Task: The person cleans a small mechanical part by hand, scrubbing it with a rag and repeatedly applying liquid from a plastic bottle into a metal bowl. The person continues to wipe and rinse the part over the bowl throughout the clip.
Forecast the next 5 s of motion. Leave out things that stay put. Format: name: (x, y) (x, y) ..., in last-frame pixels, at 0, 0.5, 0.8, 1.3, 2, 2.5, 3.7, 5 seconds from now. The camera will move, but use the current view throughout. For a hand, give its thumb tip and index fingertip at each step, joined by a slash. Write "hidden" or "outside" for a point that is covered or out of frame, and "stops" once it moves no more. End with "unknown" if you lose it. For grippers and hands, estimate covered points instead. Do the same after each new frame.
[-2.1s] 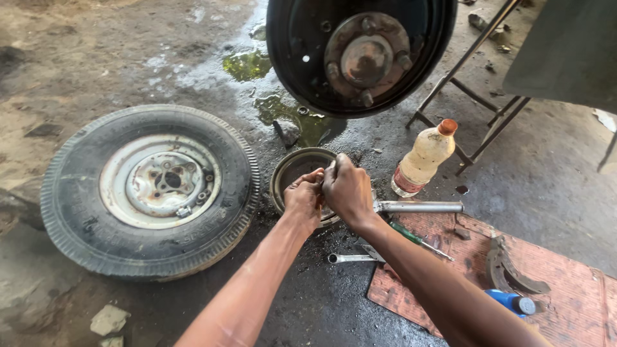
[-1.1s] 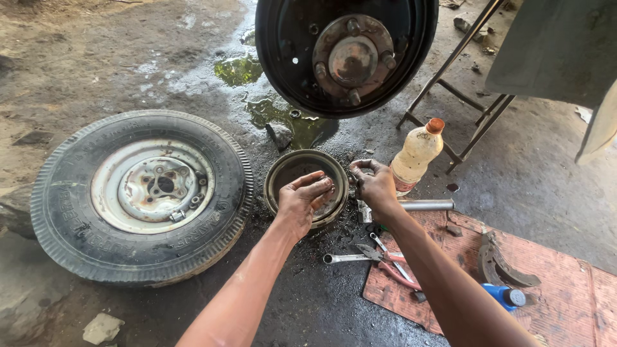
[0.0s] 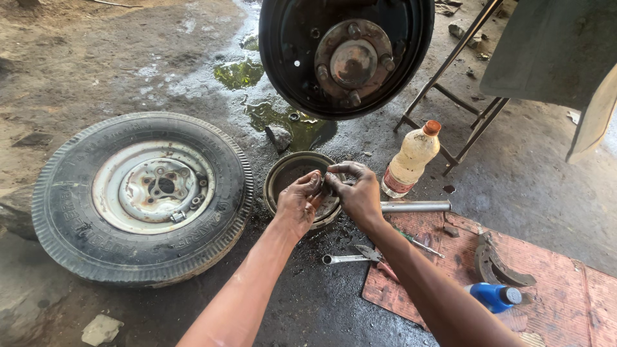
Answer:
small metal cylindrical part: (322, 183) (318, 180) (318, 182) (314, 184) (307, 178) (310, 173) (294, 162) (304, 176)
small dark scrubbing rag: (338, 179) (326, 182) (329, 176) hidden hidden hidden hidden hidden
left hand: (314, 180)/(318, 172) (311, 179)/(317, 176) (309, 178)/(315, 174) (307, 173)/(313, 171) (305, 177)/(305, 168) (301, 172)/(305, 163) (289, 166)/(293, 154) (298, 167)/(301, 165)
right hand: (329, 178)/(331, 173) (324, 188)/(319, 174) (333, 181)/(325, 173) (321, 192)/(313, 180) (314, 182)/(309, 172) (316, 173)/(308, 172) (303, 166)/(299, 154) (313, 184)/(308, 173)

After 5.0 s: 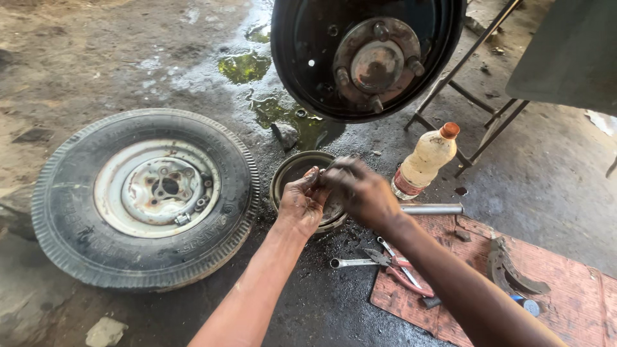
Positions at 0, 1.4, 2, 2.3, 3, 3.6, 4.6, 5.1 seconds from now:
small metal cylindrical part: (318, 180) (328, 184) (328, 183) (332, 186) (323, 189) (321, 189) stops
left hand: (312, 171)/(315, 169) (325, 180)/(328, 171) (324, 175)/(325, 174) (324, 174)/(324, 176) (317, 183)/(318, 178) (321, 179)/(326, 177) (318, 182)/(323, 174) (316, 187)/(321, 173)
right hand: (329, 191)/(324, 179) (337, 202)/(331, 190) (340, 201)/(329, 192) (345, 191)/(342, 181) (348, 193)/(342, 183) (329, 205)/(321, 200) (332, 195)/(328, 187) (329, 200)/(324, 193)

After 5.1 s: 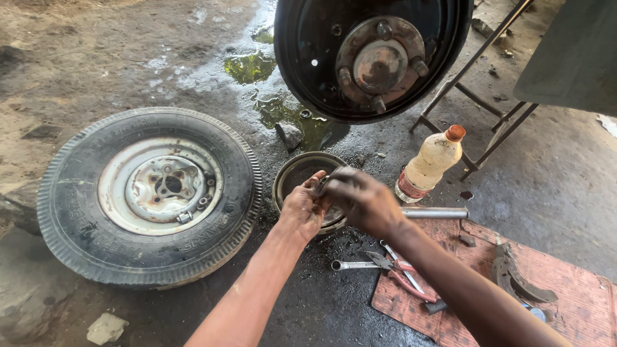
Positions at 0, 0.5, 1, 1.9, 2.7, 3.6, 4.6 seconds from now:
right hand: (329, 201)/(324, 193) (332, 201)/(323, 193) (349, 186)/(346, 176) (339, 190)/(334, 179) (335, 197)/(326, 191) (341, 187)/(337, 179) (333, 187)/(324, 174)

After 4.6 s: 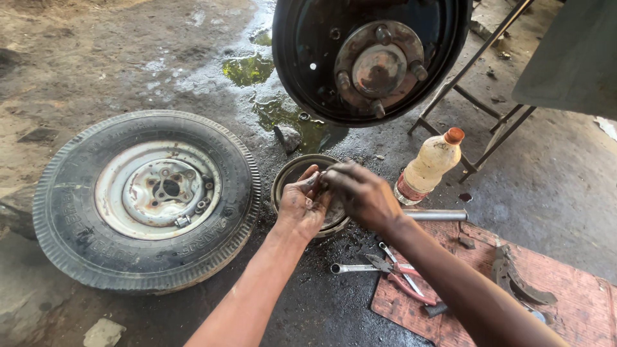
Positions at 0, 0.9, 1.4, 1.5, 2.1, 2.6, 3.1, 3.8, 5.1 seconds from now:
left hand: (311, 178)/(313, 168) (317, 176)/(320, 166) (317, 180)/(318, 171) (317, 178)/(320, 168) (319, 178)/(320, 168) (315, 176)/(319, 168) (316, 183)/(318, 173) (310, 181)/(319, 175) (315, 185)/(326, 183)
right hand: (332, 188)/(323, 175) (327, 209)/(315, 197) (336, 196)/(321, 188) (335, 199)/(320, 191) (335, 195)/(321, 190) (348, 184)/(340, 176) (332, 195)/(321, 190) (354, 171)/(347, 171) (338, 190)/(332, 180)

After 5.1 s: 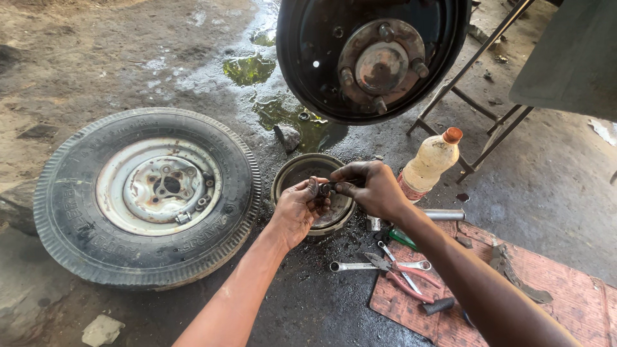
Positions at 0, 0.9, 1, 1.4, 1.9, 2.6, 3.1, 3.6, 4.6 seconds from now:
small dark scrubbing rag: (345, 180) (348, 183) (348, 181) (348, 185) (339, 192) (332, 195) (337, 192) (338, 193) (339, 209)
left hand: (315, 183)/(327, 182) (315, 177)/(330, 185) (312, 176)/(328, 185) (319, 175)/(329, 192) (321, 182)/(325, 195) (323, 179)/(322, 195) (316, 183)/(325, 191) (317, 189)/(323, 185) (310, 194)/(317, 183)
right hand: (338, 188)/(332, 178) (340, 192)/(335, 183) (340, 188)/(335, 181) (338, 196)/(333, 187) (335, 197)/(327, 195) (337, 200)/(330, 195) (337, 196)/(330, 192) stops

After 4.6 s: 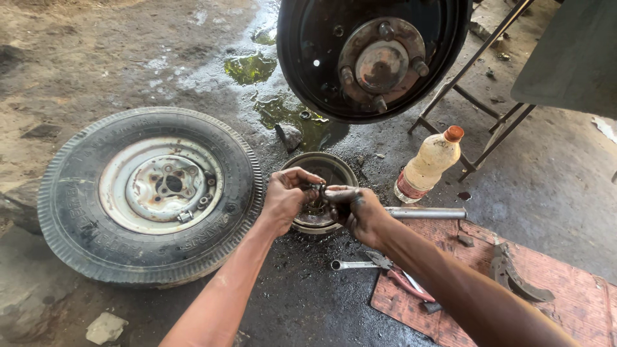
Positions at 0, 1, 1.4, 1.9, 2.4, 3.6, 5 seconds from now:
small dark scrubbing rag: (339, 206) (341, 187) (346, 200) (342, 194) (331, 195) (331, 197) hidden
left hand: (310, 192)/(317, 181) (311, 193)/(322, 182) (322, 190)/(324, 178) (317, 192)/(324, 184) (316, 191)/(324, 188) (318, 195)/(322, 192) (311, 190)/(317, 197)
right hand: (331, 192)/(326, 190) (340, 187)/(335, 185) (335, 194)/(332, 182) (330, 197)/(328, 187) (333, 206)/(324, 188) (343, 197)/(329, 188) (337, 196)/(325, 197)

